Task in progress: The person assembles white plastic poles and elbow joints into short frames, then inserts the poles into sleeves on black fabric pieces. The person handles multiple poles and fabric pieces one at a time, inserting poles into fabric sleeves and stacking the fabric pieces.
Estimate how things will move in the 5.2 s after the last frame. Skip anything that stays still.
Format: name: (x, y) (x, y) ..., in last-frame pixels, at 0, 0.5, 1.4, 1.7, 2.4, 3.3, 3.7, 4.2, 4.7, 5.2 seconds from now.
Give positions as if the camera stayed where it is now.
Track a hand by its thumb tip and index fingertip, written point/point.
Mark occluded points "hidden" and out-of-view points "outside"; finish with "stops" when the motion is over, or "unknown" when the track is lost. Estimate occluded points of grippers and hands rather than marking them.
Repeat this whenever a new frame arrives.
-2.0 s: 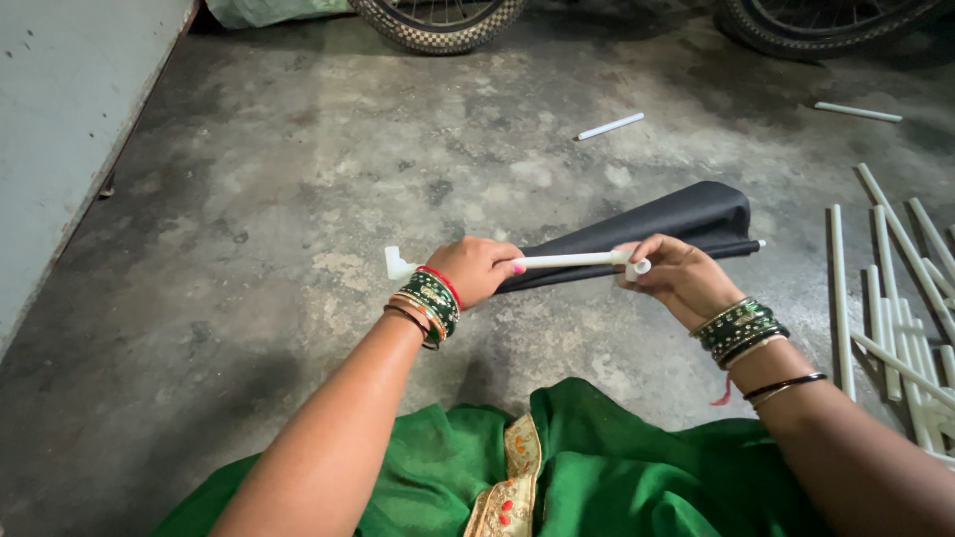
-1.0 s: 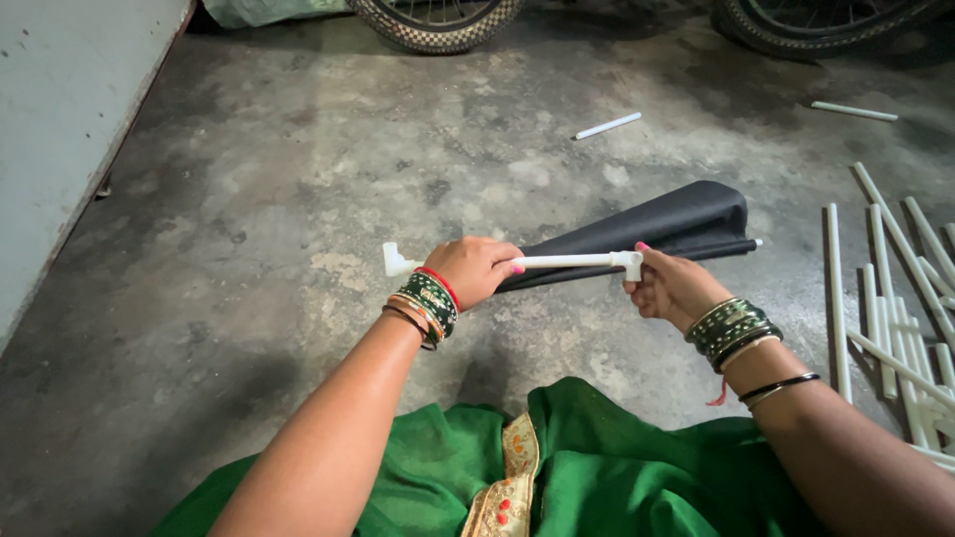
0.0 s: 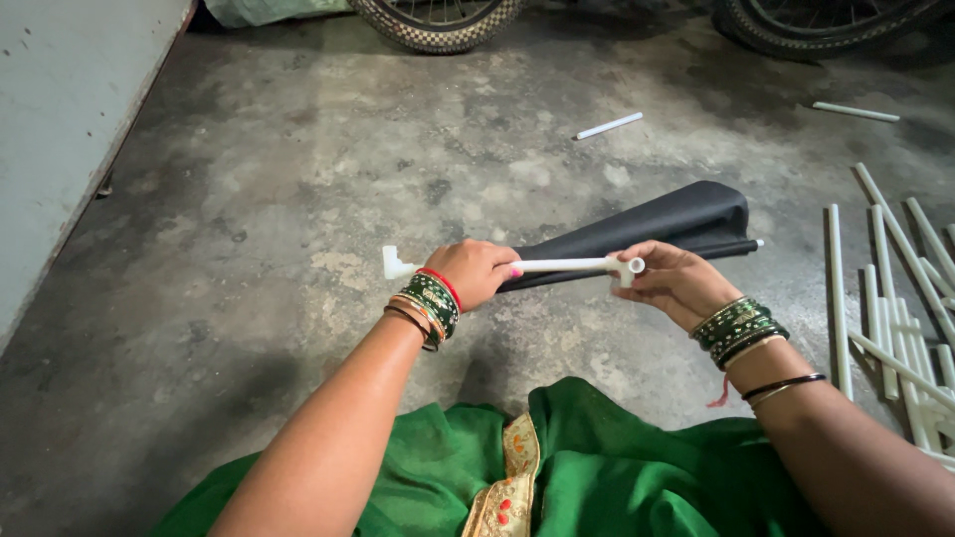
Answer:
short white plastic pole: (516, 267) (516, 265) (518, 268) (514, 264) (515, 265) (507, 259) (589, 300) (730, 288) (638, 184) (565, 243)
white plastic elbow joint: (627, 268) (628, 271) (629, 262) (626, 260) (627, 268) (669, 262) (742, 287) hidden hidden hidden
white plastic elbow joint: (394, 264) (395, 258) (396, 261) (390, 264) (394, 263) (389, 271) (470, 306) (597, 303) (662, 287) (681, 268)
left hand: (518, 269)/(516, 265) (520, 267)/(518, 263) (520, 270)/(516, 266) (515, 266)/(513, 262) (518, 268)/(514, 264) (515, 262)/(513, 258) (602, 302)/(591, 298) (742, 295)/(726, 292) (648, 211)/(650, 203) (522, 232)/(501, 218)
right hand: (635, 272)/(624, 257) (636, 248)/(616, 254) (632, 235)/(598, 253) (641, 259)/(631, 237) (635, 246)/(616, 258) (674, 255)/(680, 248) (753, 265)/(744, 262) (849, 315)/(825, 316) (694, 248)/(658, 256) (671, 258)/(667, 259)

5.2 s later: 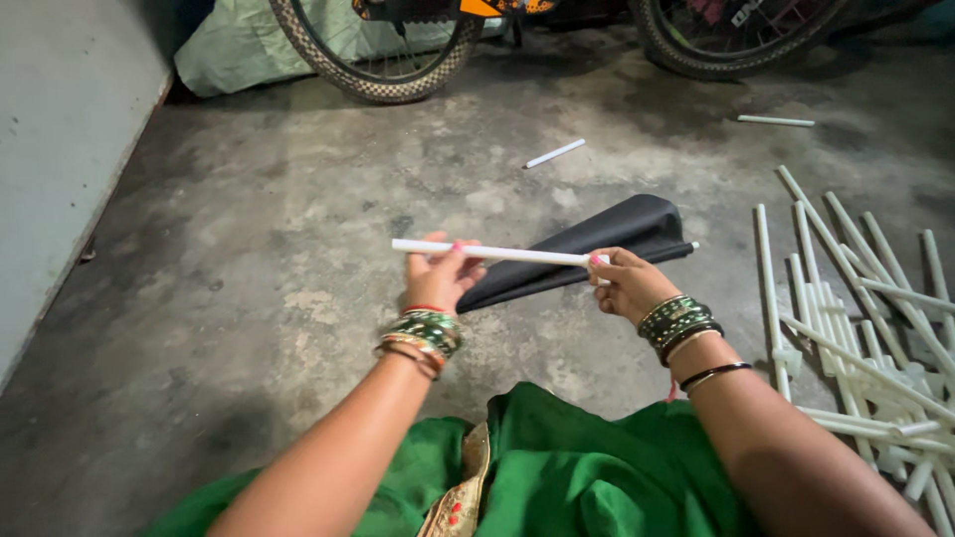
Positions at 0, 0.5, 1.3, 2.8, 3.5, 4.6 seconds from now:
short white plastic pole: (498, 254) (507, 270) (514, 264) (485, 278) (534, 265) (820, 357)
white plastic elbow joint: (601, 268) (608, 275) (619, 257) (620, 258) (606, 254) hidden
left hand: (458, 247)/(441, 236) (445, 272)/(445, 270) (427, 254)/(434, 274) (406, 244)/(418, 274) (444, 267)/(434, 251) (656, 302)/(644, 284)
right hand: (591, 260)/(589, 261) (610, 259)/(600, 261) (624, 247)/(615, 245) (628, 250)/(622, 242) (607, 257)/(604, 247) (823, 366)/(836, 353)

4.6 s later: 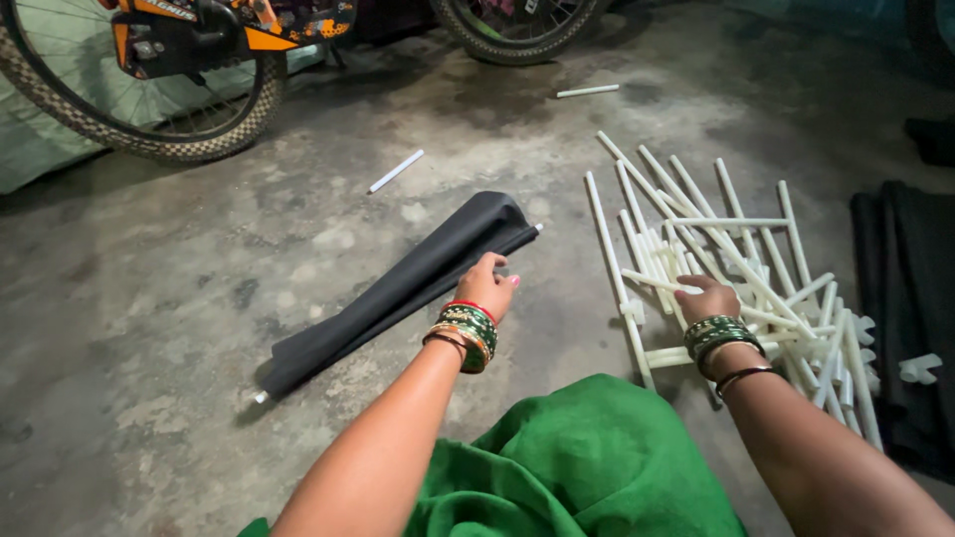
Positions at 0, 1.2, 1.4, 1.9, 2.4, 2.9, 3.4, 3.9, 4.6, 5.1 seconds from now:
short white plastic pole: (671, 286) (635, 251) stops
black fabric piece: (406, 289) (406, 289) (400, 259) (371, 276) (374, 287) (372, 298) (372, 295) (308, 295) (318, 316) (292, 329)
long white plastic pole: hidden hidden hidden hidden (391, 267) (377, 279) (387, 274) (461, 254) (472, 235) (624, 229)
long white plastic pole: hidden hidden hidden (427, 298) (399, 317) hidden hidden hidden hidden hidden
left hand: (516, 279)/(503, 264) (302, 372)/(289, 350) (315, 354)/(290, 343) (248, 328)/(266, 334) (195, 356)/(203, 349) (166, 355)/(170, 353) (181, 355)/(160, 361) (258, 321)/(219, 293) (275, 337)/(280, 324) (242, 349)/(241, 342)
right hand: (677, 294)/(685, 279) (457, 288)/(462, 271) (453, 284)/(461, 270) (462, 273)/(469, 268) (544, 208)/(564, 201) (553, 215)/(552, 206) (566, 204)/(560, 197) (609, 213)/(603, 205) (494, 232)/(481, 236) (642, 225)/(634, 226)

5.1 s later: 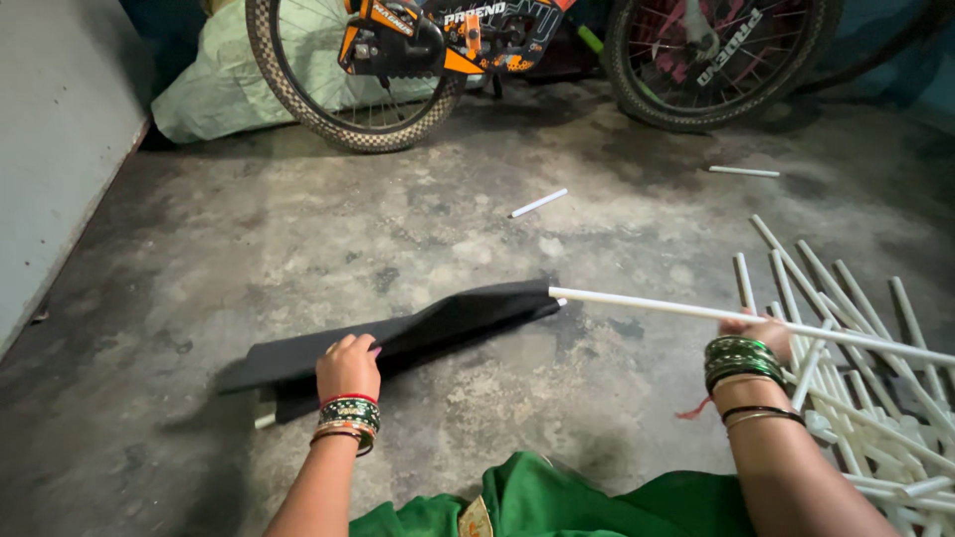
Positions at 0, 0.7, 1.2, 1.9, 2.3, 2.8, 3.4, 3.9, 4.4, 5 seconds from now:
long white plastic pole: (754, 319) (667, 285) (583, 297) (465, 286) (479, 261) (553, 241) (587, 237) (641, 239) (636, 237) (643, 222)
short white plastic pole: (539, 203) (539, 203) (539, 203) (539, 205) (587, 197) (632, 198) (737, 194) (768, 193) stops
left hand: (371, 351)/(372, 344) (549, 318)/(532, 293) (594, 272)/(596, 283) (466, 284)/(469, 278) (483, 269)/(486, 253) (557, 231)/(555, 237) (576, 243)/(595, 233) (629, 243)/(633, 242) (629, 245)/(629, 239) (642, 229)/(642, 223)
right hand: (776, 320)/(766, 318) (658, 280)/(658, 272) (577, 286)/(575, 258) (613, 299)/(608, 285) (650, 290)/(651, 282) (726, 269)/(728, 257) (781, 292)/(787, 278) (799, 288)/(804, 269) (798, 302)/(803, 280) (738, 311)/(743, 294)

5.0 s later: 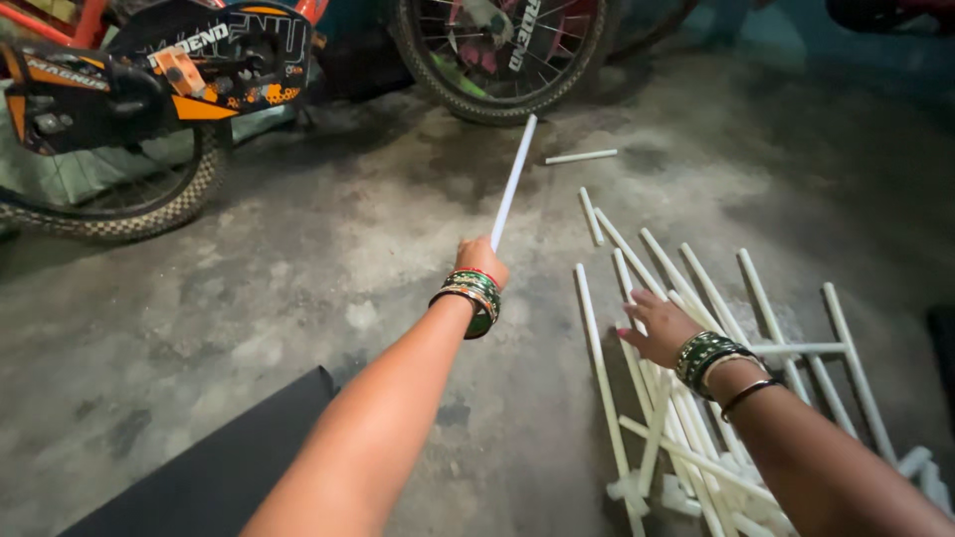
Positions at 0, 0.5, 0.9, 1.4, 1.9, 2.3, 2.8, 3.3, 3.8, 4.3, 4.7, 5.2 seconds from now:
long white plastic pole: (494, 246) (527, 201) (503, 195) (511, 197) (477, 235) (480, 213) (469, 254) (454, 312) (534, 343) (547, 361) stops
short white plastic pole: (580, 157) (580, 157) (583, 172) (583, 190) (587, 207) (584, 209) (577, 222) (596, 232) stops
left hand: (493, 256)/(493, 247) (523, 210)/(525, 210) (480, 198)/(483, 199) (494, 204)/(495, 207) (403, 246)/(427, 240) (435, 223)/(445, 226) (361, 269)/(394, 258) (439, 337)/(444, 327) (536, 420)/(537, 401) (443, 440)/(455, 419) outside outside
right hand: (624, 333)/(628, 308) (600, 348)/(617, 337) (598, 349)/(605, 318) (588, 351)/(604, 332) (605, 329)/(611, 311) (615, 325)/(619, 306) (632, 314)/(637, 298) (612, 337)/(614, 318) (592, 404)/(592, 379) (510, 435)/(507, 395) outside/(304, 514) outside

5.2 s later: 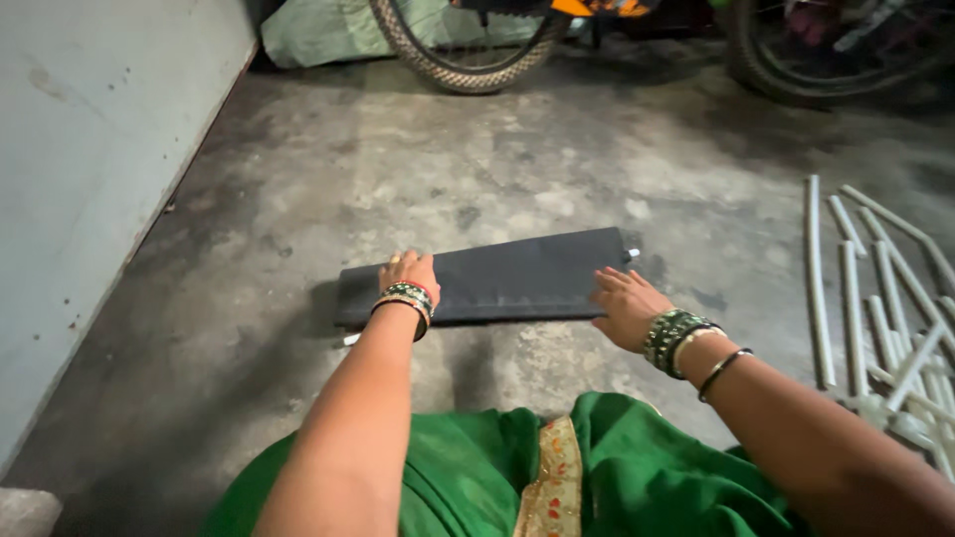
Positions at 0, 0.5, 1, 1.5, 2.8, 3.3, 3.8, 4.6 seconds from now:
black fabric piece: (485, 280) (504, 299) (525, 292) (523, 334) (503, 289) (373, 303) (357, 301) (491, 302)
long white plastic pole: (489, 297) (499, 304) (537, 290) (545, 296) (644, 261) (761, 346) (857, 323) (819, 336)
left hand: (436, 288)/(427, 264) (433, 305)/(436, 287) (456, 276)/(476, 258) (450, 289)/(463, 284) (499, 273)/(507, 267) (394, 292)/(395, 282) (397, 285)/(390, 274) (525, 288)/(531, 276)
right hand: (596, 323)/(594, 295) (621, 336)/(620, 313) (691, 312)/(699, 295) (685, 332)/(682, 304) (796, 240)/(779, 241) (864, 345)/(866, 351) (902, 353)/(908, 359) (849, 347)/(841, 355)

